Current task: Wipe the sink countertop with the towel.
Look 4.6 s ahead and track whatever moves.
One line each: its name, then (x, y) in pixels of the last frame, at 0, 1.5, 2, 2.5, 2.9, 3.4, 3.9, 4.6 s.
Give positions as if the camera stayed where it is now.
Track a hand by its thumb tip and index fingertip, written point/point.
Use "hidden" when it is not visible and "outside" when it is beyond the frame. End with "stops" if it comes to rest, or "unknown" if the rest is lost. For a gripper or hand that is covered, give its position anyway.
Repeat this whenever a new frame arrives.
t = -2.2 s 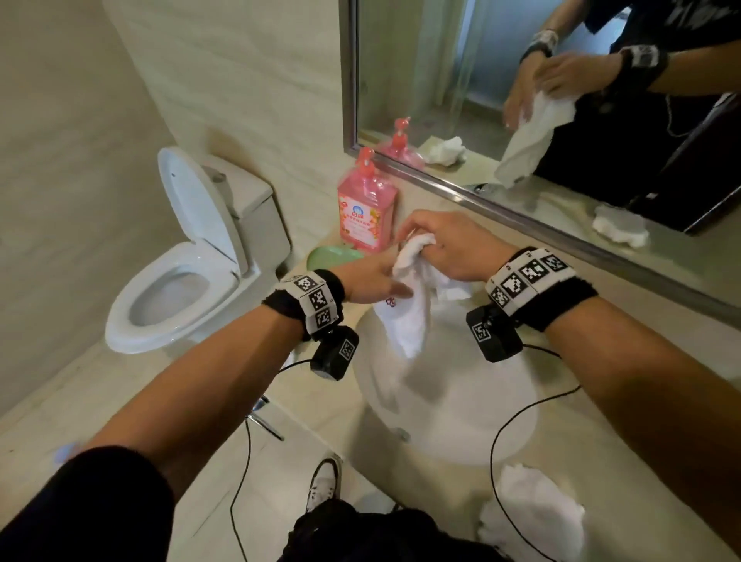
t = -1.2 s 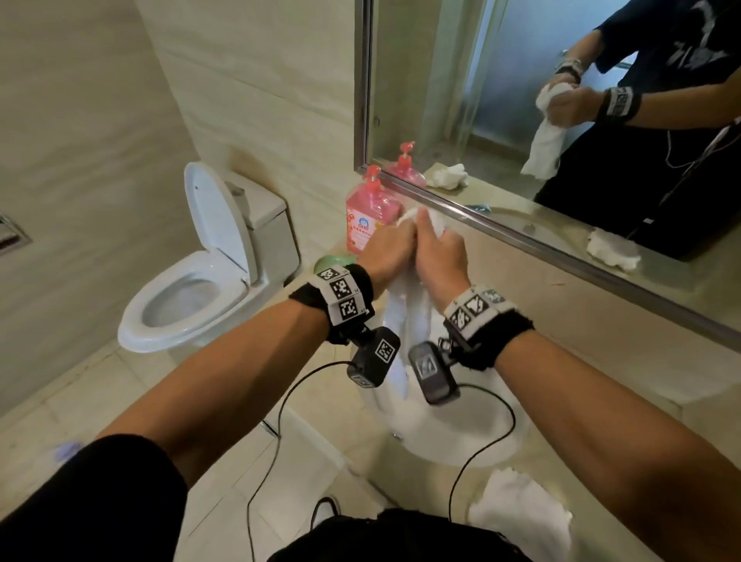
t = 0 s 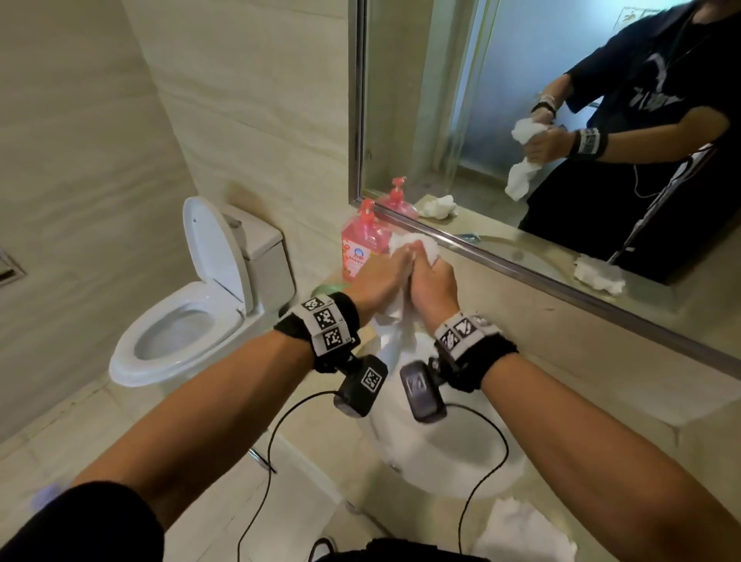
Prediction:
white towel with red flower emblem: (399, 304) (392, 317) (392, 308) (400, 269) (403, 282) (395, 327) (398, 322) (394, 330)
left hand: (405, 238)/(415, 273) (414, 262)/(414, 292) (364, 297)/(365, 289) (397, 257)/(410, 277) (419, 270)/(406, 300) (371, 326)/(367, 306) (374, 298)/(365, 305) (409, 255)/(415, 283)
right hand: (414, 239)/(398, 270) (408, 251)/(406, 271) (422, 327)/(437, 319) (396, 264)/(401, 266) (409, 269)/(418, 281) (410, 343)/(414, 332) (427, 286)/(410, 285) (411, 252)/(398, 283)

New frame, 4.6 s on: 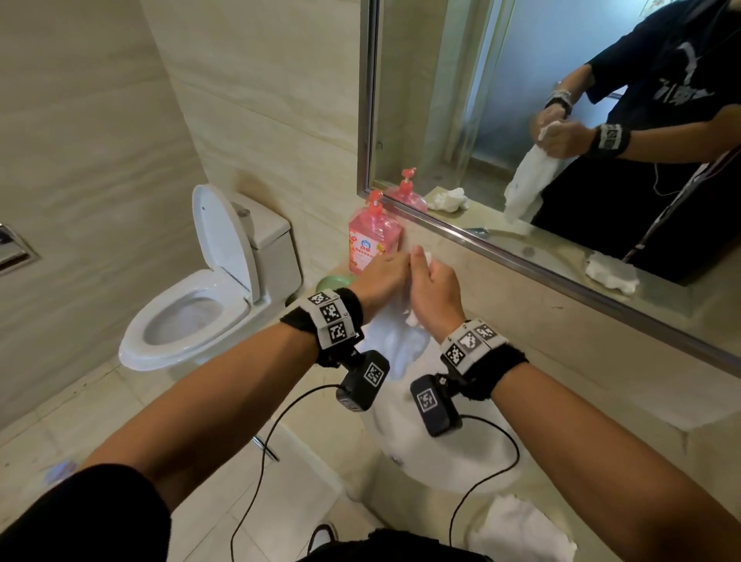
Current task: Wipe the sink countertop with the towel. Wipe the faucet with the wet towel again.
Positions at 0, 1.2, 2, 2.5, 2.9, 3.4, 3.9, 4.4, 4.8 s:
white towel with red flower emblem: (397, 324) (399, 324) (407, 301) (418, 314) (415, 335) (421, 299) (428, 293) (423, 352) (426, 337)
left hand: (415, 249)/(421, 278) (411, 266)/(417, 287) (407, 255)/(413, 277) (433, 271)/(437, 288) (378, 316)/(379, 304) (405, 270)/(409, 281) (430, 289)/(436, 306) (412, 331)/(402, 335) (410, 336)/(400, 347)
right hand: (417, 246)/(403, 277) (412, 266)/(401, 285) (411, 280)/(412, 291) (434, 261)/(430, 287) (424, 340)/(436, 321) (444, 292)/(451, 289) (432, 296)/(425, 301) (432, 364)/(434, 353) (448, 317)/(437, 318)

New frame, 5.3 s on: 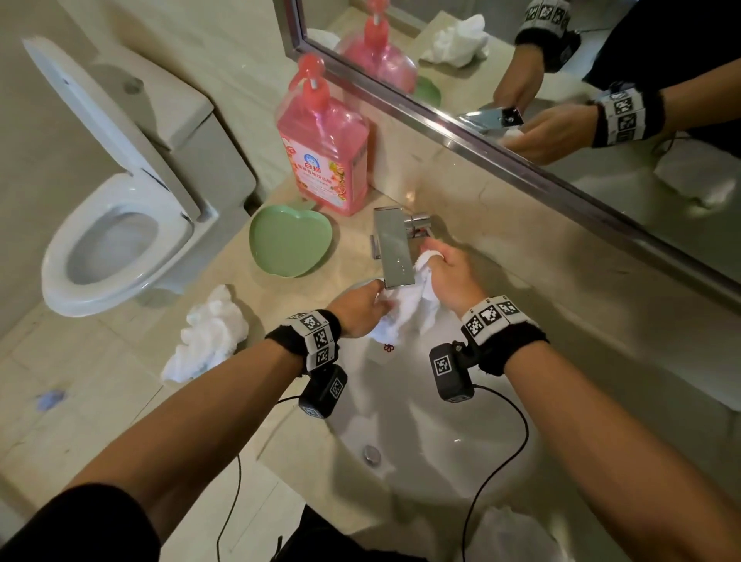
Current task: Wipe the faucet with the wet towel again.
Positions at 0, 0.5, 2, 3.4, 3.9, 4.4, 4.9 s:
white towel with red flower emblem: (411, 306) (397, 314) (394, 311) (398, 326) (387, 312) (390, 312) (401, 310)
left hand: (389, 299)/(392, 288) (378, 285)/(377, 295) (375, 290)/(374, 294) (400, 290)/(408, 283) (374, 280)/(367, 287) (373, 294)/(368, 293) (379, 303)/(387, 304)
right hand: (429, 260)/(419, 244) (421, 305)/(401, 296) (400, 291)/(400, 279) (400, 308)/(409, 309) (395, 300)/(391, 284) (396, 292)/(391, 287) (409, 286)/(412, 301)

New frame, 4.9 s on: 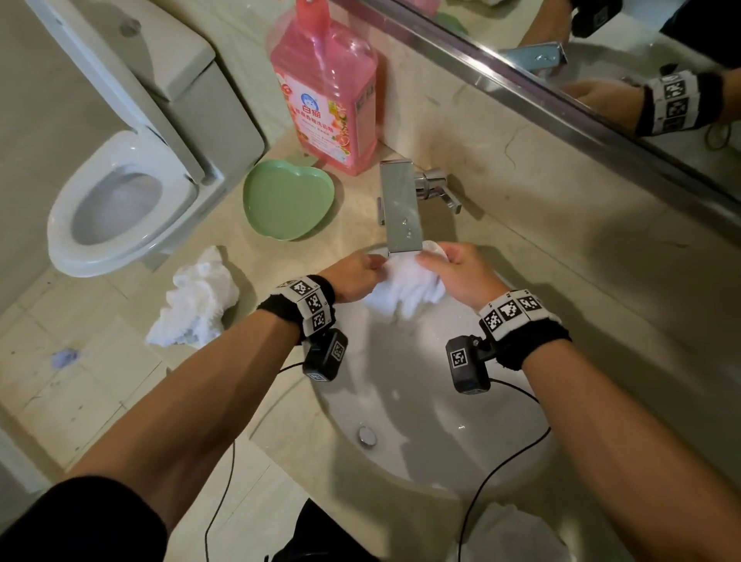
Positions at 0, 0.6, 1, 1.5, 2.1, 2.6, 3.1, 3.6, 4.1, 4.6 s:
white towel with red flower emblem: (406, 282) (388, 278) (406, 292) (406, 288) (409, 279) (405, 276) (367, 290) (408, 286) (409, 286) (399, 280)
left hand: (382, 273)/(391, 275) (367, 262)/(367, 259) (401, 275)/(424, 259) (384, 262)/(381, 257) (392, 271)/(391, 278) (375, 243)/(369, 260) (361, 247)/(359, 262) (385, 272)/(391, 270) (392, 272)/(395, 258) (381, 232)/(382, 242)
right hand: (416, 254)/(419, 272) (395, 257)/(388, 254) (408, 282)/(412, 285) (421, 273)/(409, 262) (419, 245)/(412, 243) (438, 238)/(435, 242) (401, 279)/(392, 266) (418, 250)/(411, 252) (417, 249)/(410, 254) (419, 267)/(428, 262)

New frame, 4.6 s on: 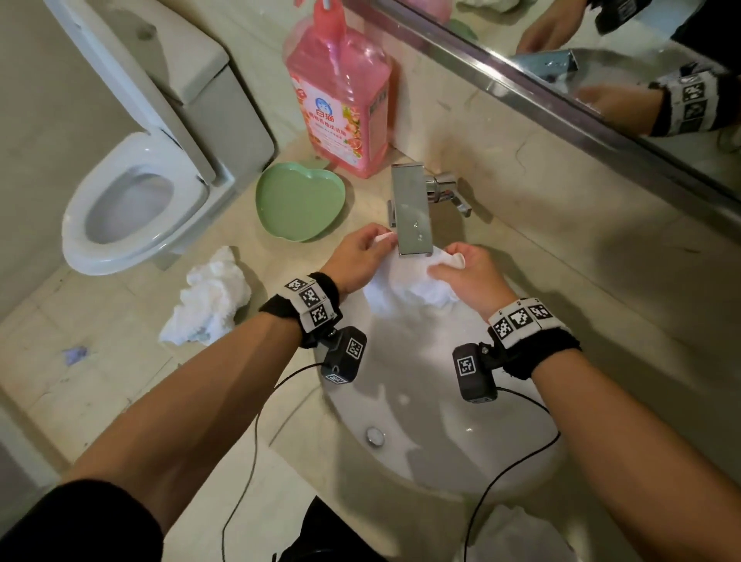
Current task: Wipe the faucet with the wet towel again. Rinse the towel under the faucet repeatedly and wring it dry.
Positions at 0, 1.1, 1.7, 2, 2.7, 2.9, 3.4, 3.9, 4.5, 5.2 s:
white towel with red flower emblem: (410, 282) (425, 285) (388, 293) (416, 283) (423, 277) (403, 281) (414, 291) (411, 297) (410, 294) (413, 286)
left hand: (393, 235)/(394, 245) (403, 276)/(393, 283) (394, 249)/(385, 263) (386, 280)/(396, 275) (385, 247)/(381, 268) (372, 232)/(365, 257) (387, 260)/(384, 278) (410, 271)/(406, 286) (381, 277)/(390, 266) (388, 276)/(377, 263)
right hand: (429, 269)/(439, 265) (436, 241)/(442, 241) (393, 270)/(408, 288) (433, 237)/(420, 242) (449, 238)/(443, 255) (437, 265)/(436, 271) (434, 291)/(435, 285) (416, 279)/(414, 265) (434, 286)/(417, 271) (448, 255)/(428, 256)

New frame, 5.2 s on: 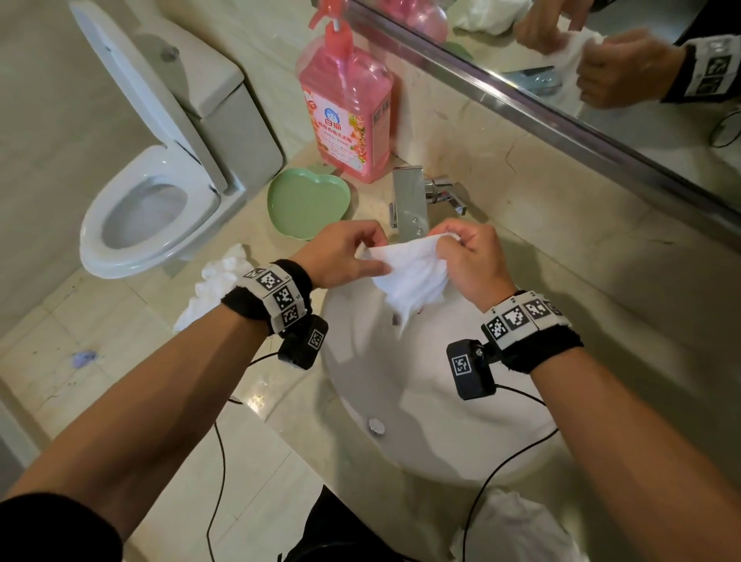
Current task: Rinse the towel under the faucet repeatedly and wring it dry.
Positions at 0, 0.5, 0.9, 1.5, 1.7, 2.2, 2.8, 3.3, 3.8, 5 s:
white towel with red flower emblem: (411, 275) (418, 290) (436, 281) (416, 285) (411, 285) (416, 285) (435, 270) (400, 270) (407, 272) (417, 270)
left hand: (388, 266)/(378, 255) (383, 275)/(363, 263) (401, 257)/(402, 250) (372, 273)/(381, 272) (362, 278)/(381, 276) (373, 266)/(368, 259) (402, 249)/(401, 250) (375, 229)/(362, 236) (387, 257)/(384, 254) (404, 260)/(399, 259)
right hand: (443, 246)/(425, 246) (459, 267)/(444, 267) (478, 267)/(465, 260) (447, 271)/(432, 264) (443, 267)/(427, 261) (452, 268)/(435, 259) (471, 247)/(460, 241) (441, 240)/(436, 251) (425, 288)/(423, 263) (448, 251)/(451, 266)

